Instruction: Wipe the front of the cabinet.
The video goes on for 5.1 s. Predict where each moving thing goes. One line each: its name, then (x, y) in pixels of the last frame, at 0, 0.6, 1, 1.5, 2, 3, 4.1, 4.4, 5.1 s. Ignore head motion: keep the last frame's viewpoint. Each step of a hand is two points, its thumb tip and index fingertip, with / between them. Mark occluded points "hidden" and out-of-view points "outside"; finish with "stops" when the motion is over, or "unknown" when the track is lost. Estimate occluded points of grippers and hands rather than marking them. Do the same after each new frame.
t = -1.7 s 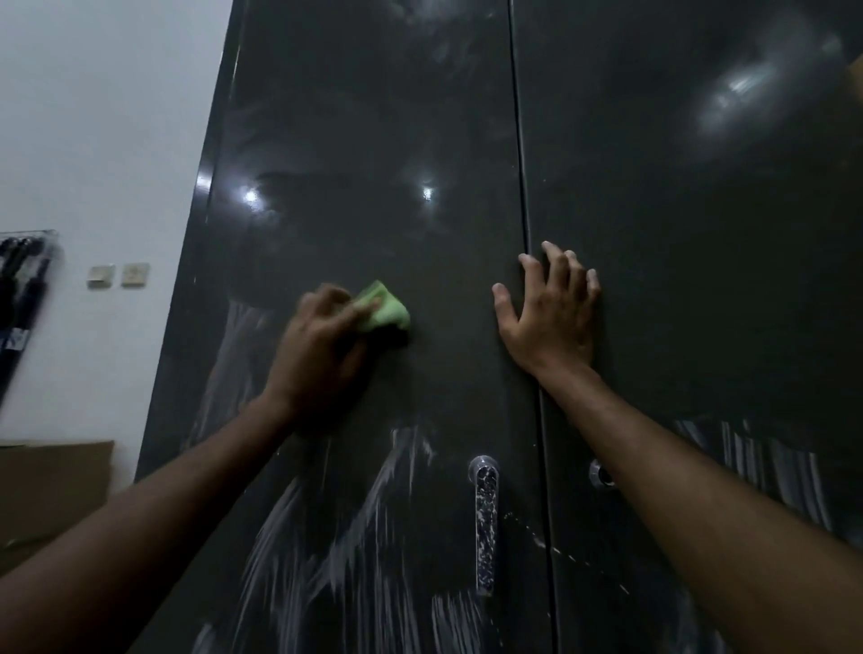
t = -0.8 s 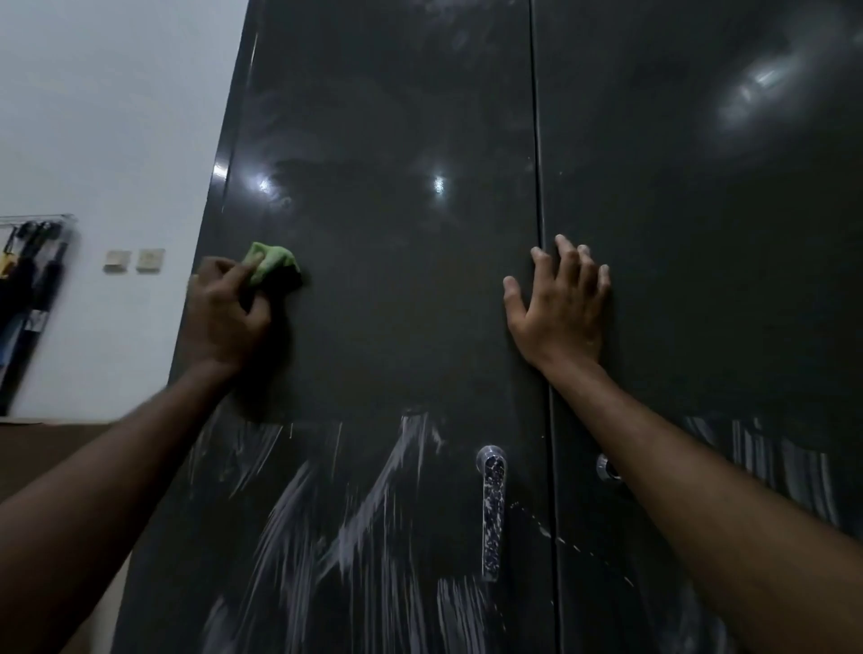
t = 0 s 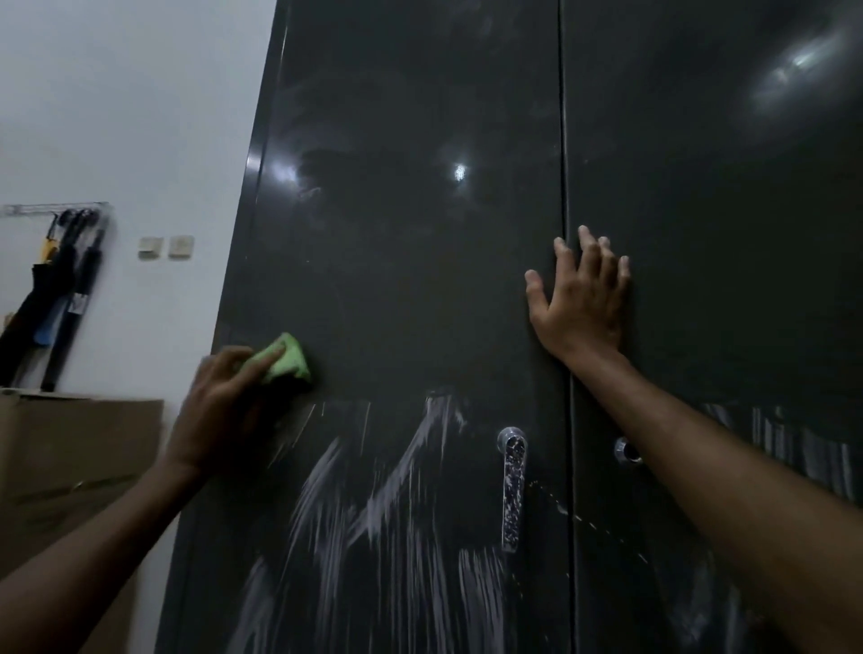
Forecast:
green microfiber cloth: (285, 361) (250, 322) (290, 370) (318, 365) (253, 347) (214, 358) (383, 444) (373, 372) (465, 468)
left hand: (268, 389)/(275, 346) (225, 356)/(229, 310) (272, 396)/(282, 354) (303, 388)/(312, 348) (230, 376)/(235, 333) (205, 392)/(194, 350) (366, 468)/(377, 422) (359, 396)/(363, 352) (444, 485)/(470, 443)
right hand: (534, 273)/(564, 243) (509, 320)/(534, 276) stops

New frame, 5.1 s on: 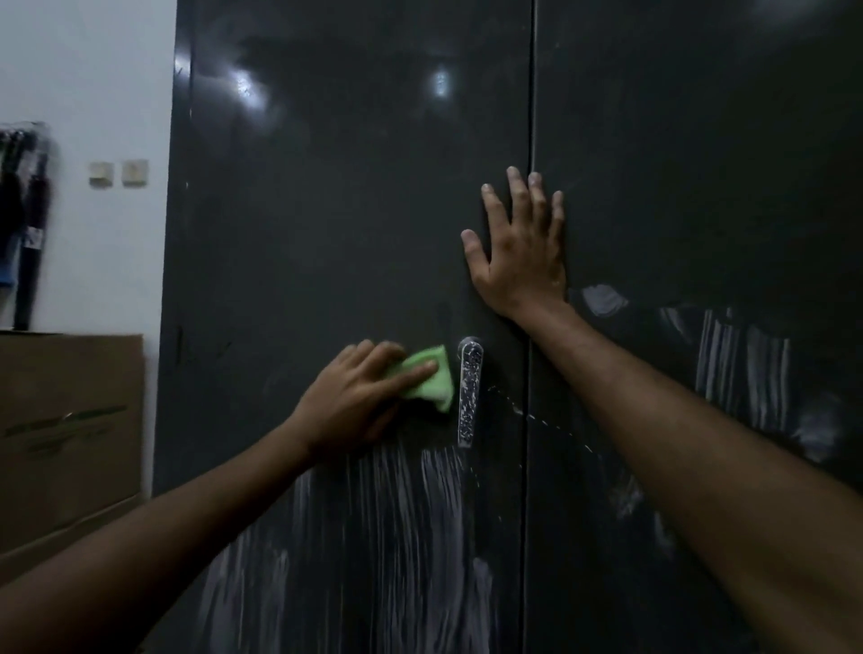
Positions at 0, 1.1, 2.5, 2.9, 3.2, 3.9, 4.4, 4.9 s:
green microfiber cloth: (426, 378) (403, 415) (512, 476) (510, 451) (512, 436) (500, 434) (491, 393) (463, 358)
left hand: (407, 394)/(431, 353) (385, 439)/(406, 399) (477, 377)/(512, 437) (505, 414)/(489, 373) (492, 390)/(498, 362) (475, 425)/(466, 410) (469, 363)/(467, 369) (453, 350)/(451, 357)
right hand: (470, 232)/(493, 185) (488, 259)/(485, 237) (529, 423)/(507, 418) (546, 393)/(556, 398) (565, 413)/(558, 402) (536, 436)/(540, 426) (514, 376)/(524, 351) (463, 349)/(490, 352)

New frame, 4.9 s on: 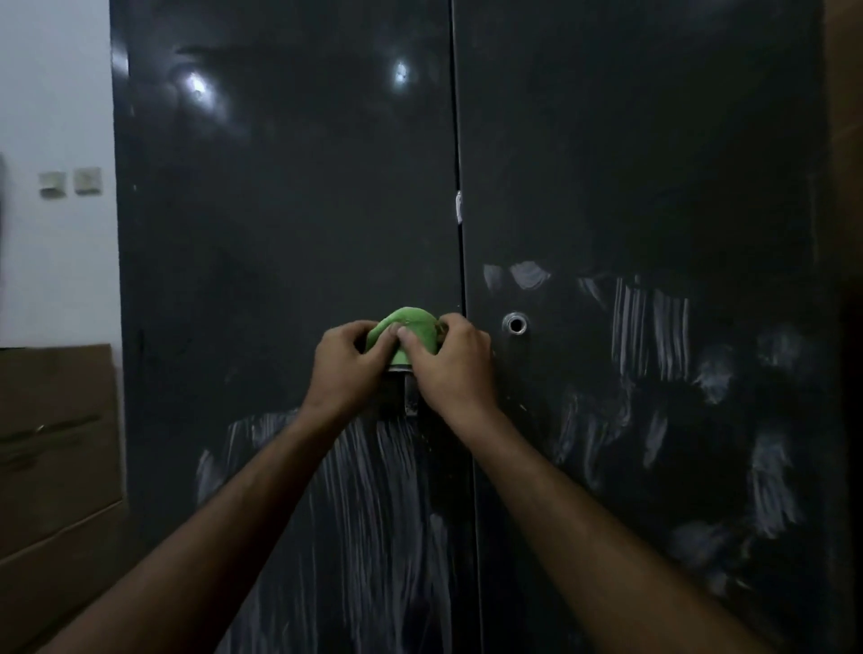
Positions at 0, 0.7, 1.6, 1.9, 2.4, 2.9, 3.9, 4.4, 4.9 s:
green microfiber cloth: (406, 334) (404, 400) (461, 313) (432, 322) (432, 327) (389, 315) (397, 349) (405, 415) (525, 278)
left hand: (396, 328)/(396, 335) (397, 400)/(395, 405) (413, 351)/(416, 350) (410, 355)/(415, 354) (410, 355)/(415, 354) (389, 303)/(392, 318) (385, 324)/(394, 343) (391, 375)/(398, 373) (442, 320)/(443, 301)
right hand: (402, 325)/(430, 328) (407, 388)/(419, 393) (464, 300)/(487, 291) (428, 324)/(424, 303) (430, 330)/(426, 312) (390, 306)/(394, 299) (421, 346)/(417, 343) (393, 341)/(420, 362) (524, 264)/(529, 252)

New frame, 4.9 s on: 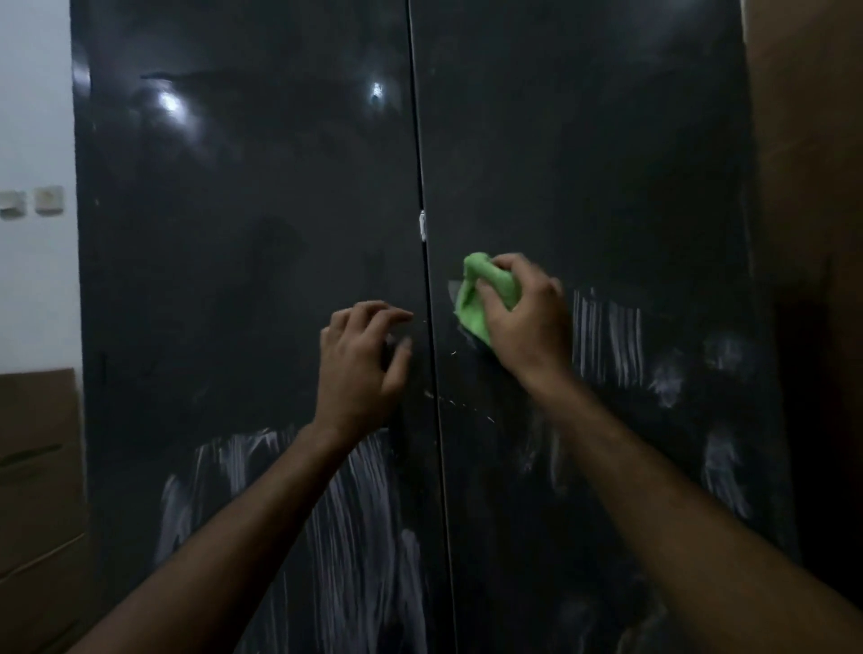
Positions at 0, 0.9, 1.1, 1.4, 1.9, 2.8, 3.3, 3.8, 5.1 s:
green microfiber cloth: (483, 295) (492, 317) (563, 261) (583, 332) (654, 307) (715, 311) (733, 306) (663, 318) (508, 358)
left hand: (405, 338)/(406, 319) (428, 349)/(413, 329) (443, 357)/(429, 319) (446, 359)/(432, 318) (445, 359)/(431, 316) (447, 356)/(432, 316) (446, 357)/(431, 317) (446, 358)/(431, 317) (425, 358)/(432, 322)
right hand: (481, 282)/(486, 270) (493, 327)/(491, 306) (559, 259)/(563, 242) (578, 338)/(579, 317) (648, 310)/(659, 299) (713, 314)/(731, 307) (728, 306)/(750, 302) (663, 318)/(686, 314) (507, 361)/(520, 348)

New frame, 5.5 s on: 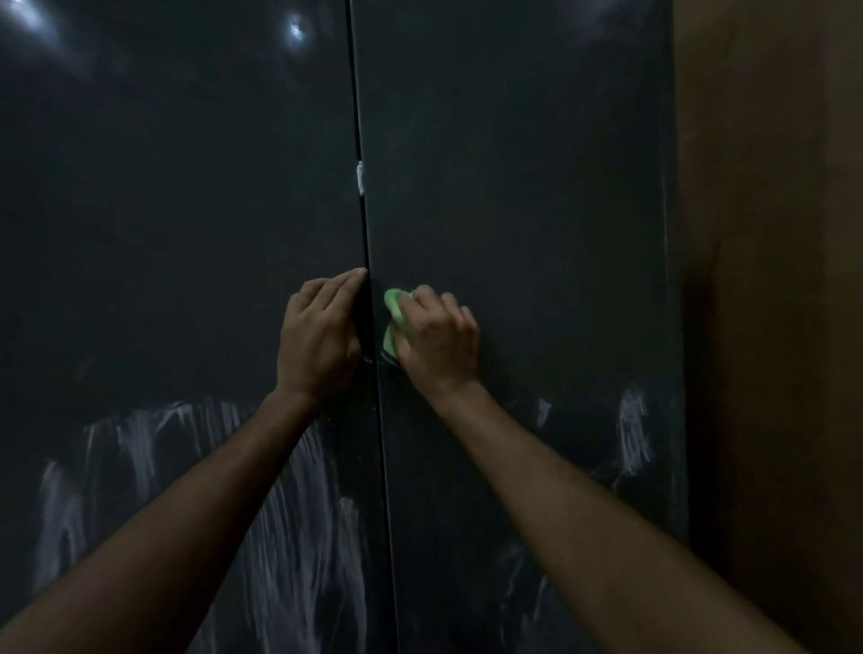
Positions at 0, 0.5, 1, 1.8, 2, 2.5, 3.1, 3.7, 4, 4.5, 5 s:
green microfiber cloth: (395, 321) (439, 293) (453, 307) (404, 398) (396, 371) (440, 430) (573, 401) (600, 372) (646, 400) (641, 367) (591, 391)
left hand: (350, 314)/(356, 271) (354, 320)/(361, 279) (355, 314)/(361, 279) (350, 318)/(362, 291) (359, 317)/(363, 299) (378, 325)/(357, 313) (393, 340)/(351, 329) (395, 338)/(352, 334) stops
right hand: (401, 324)/(404, 312) (437, 287)/(439, 269) (451, 299)/(457, 285) (408, 402)/(401, 374) (401, 383)/(394, 357) (453, 439)/(441, 418) (574, 404)/(582, 387) (597, 375)/(612, 367) (643, 408)/(653, 395) (637, 371)/(650, 365) (590, 396)/(606, 376)

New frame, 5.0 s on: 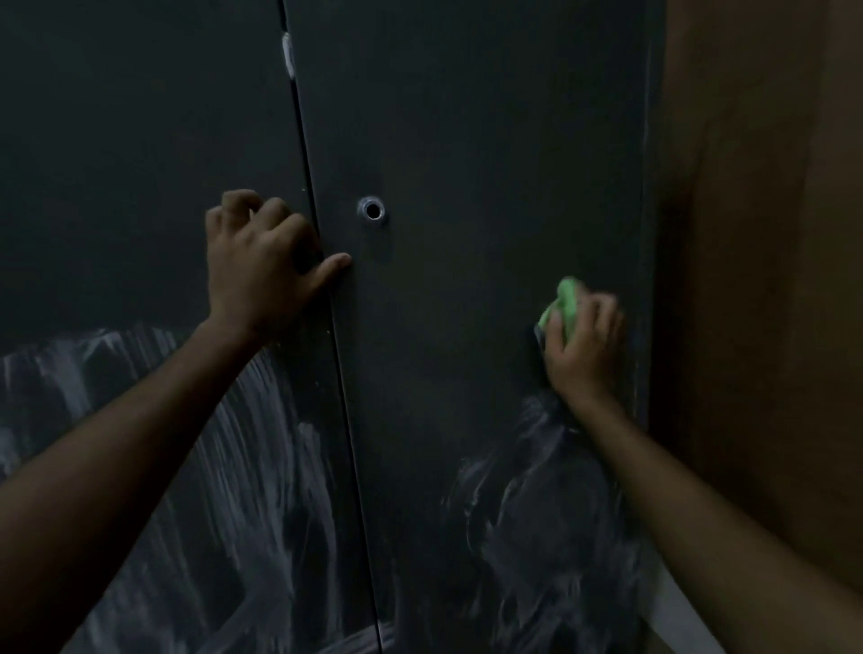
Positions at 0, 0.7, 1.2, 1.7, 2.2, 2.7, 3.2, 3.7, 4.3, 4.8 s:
green microfiber cloth: (558, 310) (630, 335) (582, 338) (483, 384) (496, 403) (461, 432) (436, 409) (403, 350) (301, 374) (274, 335)
left hand: (343, 255)/(299, 253) (346, 254)/(302, 254) (348, 255)/(306, 254) (346, 257)/(304, 256) (346, 256)/(304, 257) (346, 255)/(303, 258) (347, 257)/(303, 258) (345, 258)/(305, 259) (327, 251)/(304, 249) (279, 307)/(259, 282)
right hand: (557, 315)/(575, 294) (625, 346)/(638, 336) (578, 361)/(595, 330) (503, 415)/(492, 375) (513, 436)/(502, 401) (474, 451)/(466, 430) (441, 428)/(437, 406) (408, 374)/(404, 346) (316, 391)/(307, 373) (268, 266)/(279, 286)

